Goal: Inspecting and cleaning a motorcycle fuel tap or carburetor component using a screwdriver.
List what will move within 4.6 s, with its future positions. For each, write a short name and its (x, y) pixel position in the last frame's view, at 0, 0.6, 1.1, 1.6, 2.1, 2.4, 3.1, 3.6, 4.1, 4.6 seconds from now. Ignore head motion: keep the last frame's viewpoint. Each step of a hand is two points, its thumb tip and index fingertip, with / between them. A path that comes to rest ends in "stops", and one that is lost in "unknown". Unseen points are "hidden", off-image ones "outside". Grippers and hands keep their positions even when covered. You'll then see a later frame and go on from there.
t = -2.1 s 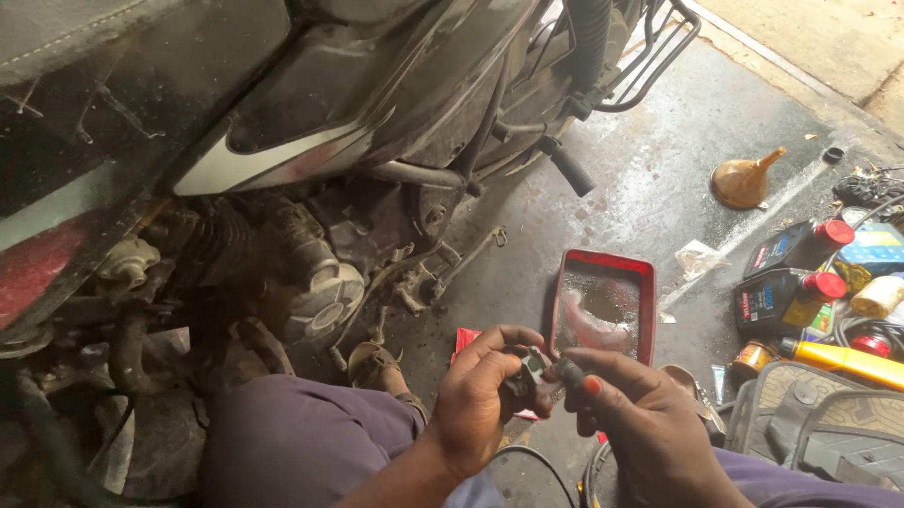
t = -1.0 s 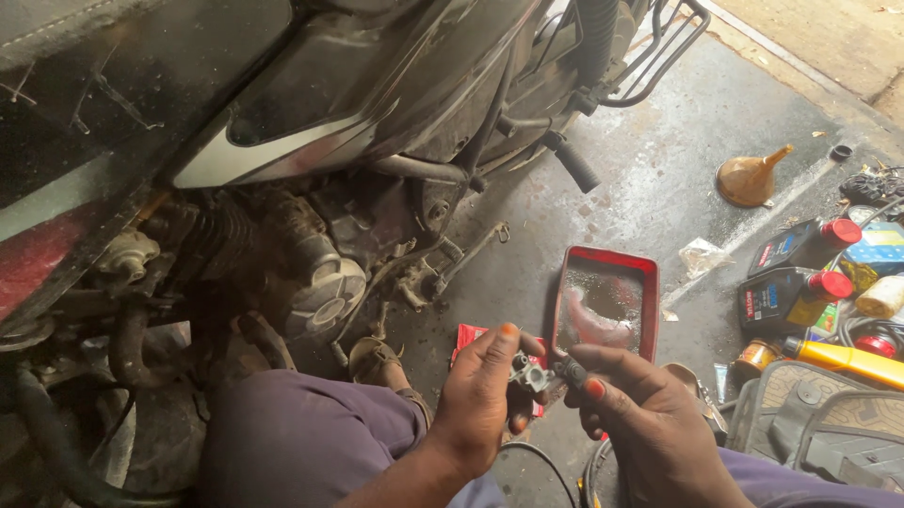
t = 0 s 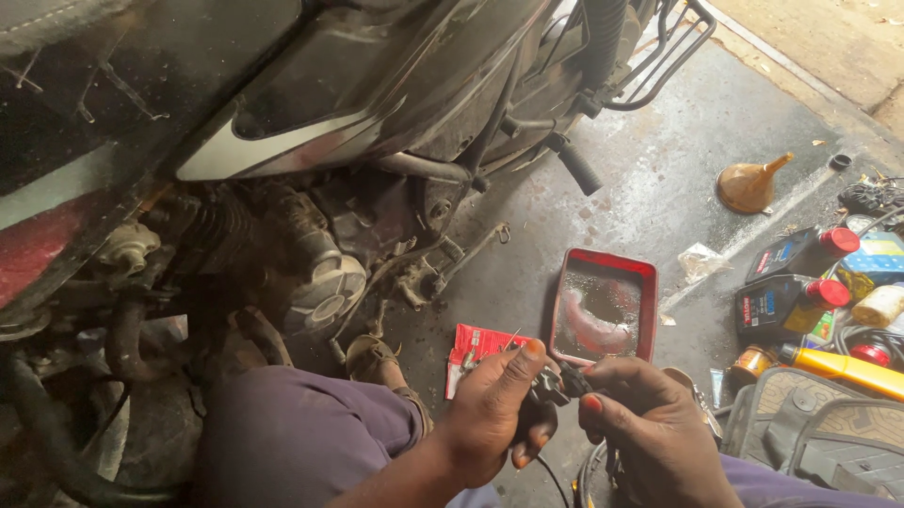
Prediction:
small metal carburetor part with black hose: (554, 385) (556, 386) (556, 387) (561, 398) (556, 399) (559, 400) (555, 396) (552, 390) (558, 400) (566, 414)
left hand: (526, 341)/(559, 387) (534, 344)/(565, 389) (534, 343)/(567, 393) (547, 363)/(566, 400) (537, 358)/(563, 376) (542, 359)/(566, 383) (545, 375)/(575, 366) (552, 422)/(564, 344) (535, 432)/(581, 371) (533, 440)/(589, 385)
right hand: (595, 402)/(590, 380) (588, 413)/(586, 389) (585, 414)/(583, 392) (586, 419)/(579, 387) (581, 427)/(570, 390) (584, 427)/(572, 389) (573, 434)/(574, 397) (574, 434)/(575, 401) (580, 435)/(584, 385) (570, 449)/(566, 385)

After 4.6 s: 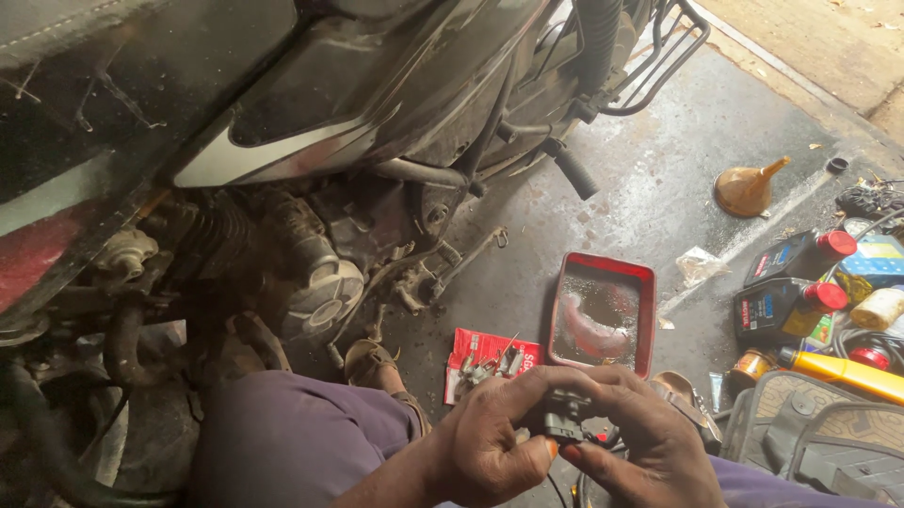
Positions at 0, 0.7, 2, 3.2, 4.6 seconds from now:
small metal carburetor part with black hose: (565, 416) (574, 421) (580, 439) (576, 403) (523, 354)
left hand: (532, 442)/(587, 387) (576, 445)/(592, 408) (591, 484)/(575, 414) (582, 427)/(584, 380) (539, 365)/(546, 344)
right hand: (569, 451)/(565, 388) (608, 414)/(566, 417) (581, 472)/(596, 422) (566, 421)/(603, 405) (562, 381)/(561, 374)

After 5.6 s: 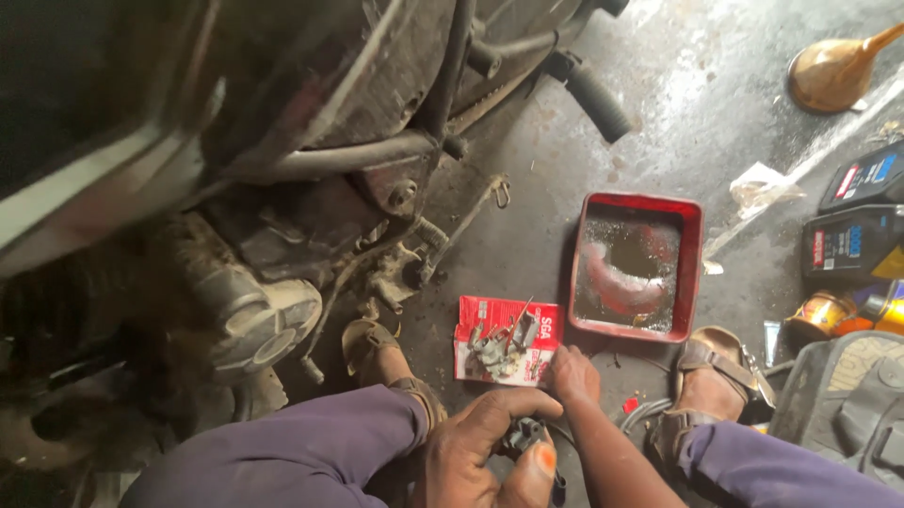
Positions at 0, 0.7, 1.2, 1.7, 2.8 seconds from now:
small metal carburetor part with black hose: (525, 439) (533, 445) (535, 441) outside outside
left hand: (539, 452)/(546, 412) (556, 466)/(557, 414) (560, 466)/(561, 409) outside/(566, 465) outside
right hand: (549, 367)/(555, 363) (552, 364)/(557, 361) (540, 360)/(547, 365) (570, 347)/(558, 342) outside

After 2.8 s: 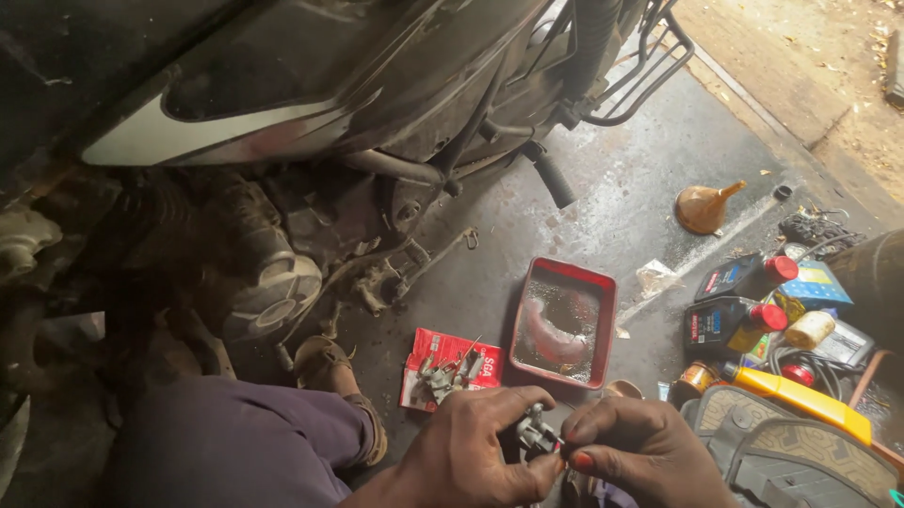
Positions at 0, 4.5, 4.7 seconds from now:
small metal carburetor part with black hose: (537, 433) (483, 394) (542, 404)
left hand: (554, 469)/(546, 404) (471, 401)/(484, 385) (557, 441)/(535, 368)
right hand: (582, 463)/(579, 453) (532, 413)/(545, 412) (582, 415)/(581, 390)

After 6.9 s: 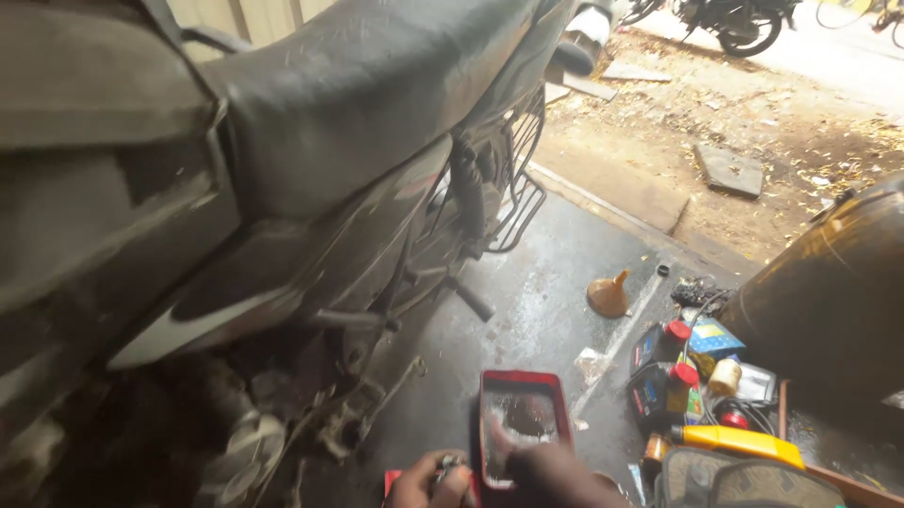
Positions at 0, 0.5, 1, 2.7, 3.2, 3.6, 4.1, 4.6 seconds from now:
small metal carburetor part with black hose: (448, 467) outside (524, 500) (511, 489) (447, 441) (440, 426) (421, 392) (446, 422)
green screwdriver handle: hidden hidden hidden hidden hidden hidden (490, 486) (483, 505)
left hand: (459, 472)/(463, 461) (509, 481)/(537, 498) (502, 499)/(538, 507) outside/(525, 482) (434, 426)/(457, 412) (421, 409)/(456, 402) (398, 380)/(424, 368) (472, 431)/(441, 394)
right hand: (520, 462)/(517, 451) outside/(585, 486) outside/(551, 506) outside/(561, 504) unknown

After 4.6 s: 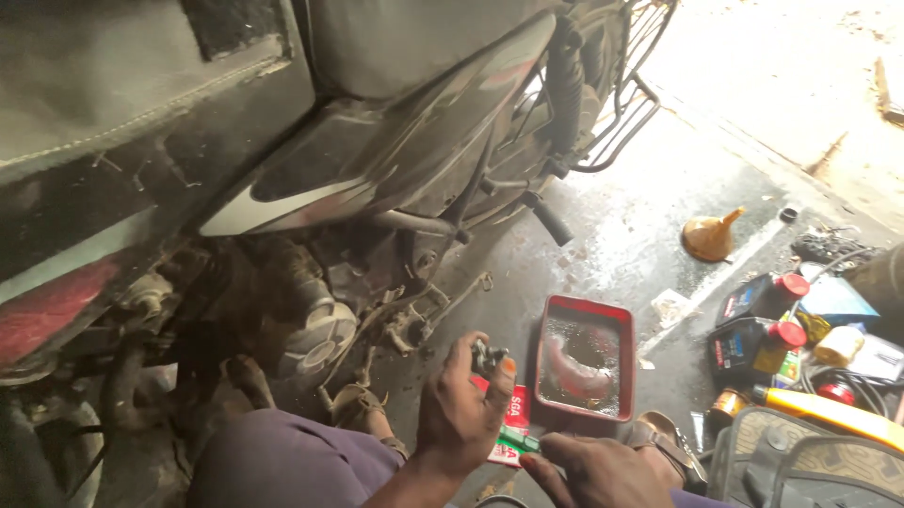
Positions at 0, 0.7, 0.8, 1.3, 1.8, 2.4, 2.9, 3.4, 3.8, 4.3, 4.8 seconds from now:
small metal carburetor part with black hose: (487, 358) (448, 326) (452, 324) (456, 327) (454, 324) (416, 317) (423, 316) (464, 333) (484, 358) (540, 429) (551, 438)
green screwdriver handle: (514, 439) (468, 395) (471, 394) (472, 401) (476, 402) (450, 402) (457, 398) (487, 415) (662, 341) (766, 404) (752, 397)
yellow-sleeved screwdriver shaft: hidden (602, 451) (604, 438) (598, 439) (594, 438) (544, 438) (537, 430) (540, 456) (581, 441) (648, 416) (639, 417)
left hand: (510, 365)/(483, 337) (438, 311)/(453, 326) (440, 311)/(456, 328) (445, 313)/(462, 329) (448, 314)/(461, 322) (425, 309)/(428, 315) (436, 309)/(429, 310) (475, 325)/(474, 327) (468, 330)/(490, 334) (530, 392)/(559, 422) (545, 403)/(565, 440)
right hand: (530, 466)/(548, 464) (659, 443)/(645, 437) (671, 432)/(659, 427) (712, 436)/(697, 428) (670, 458)/(666, 438) (599, 475)/(613, 458) (572, 460)/(584, 466) (586, 487)/(558, 459) (673, 475)/(648, 431) (676, 417)/(679, 381) (660, 418)/(656, 386)

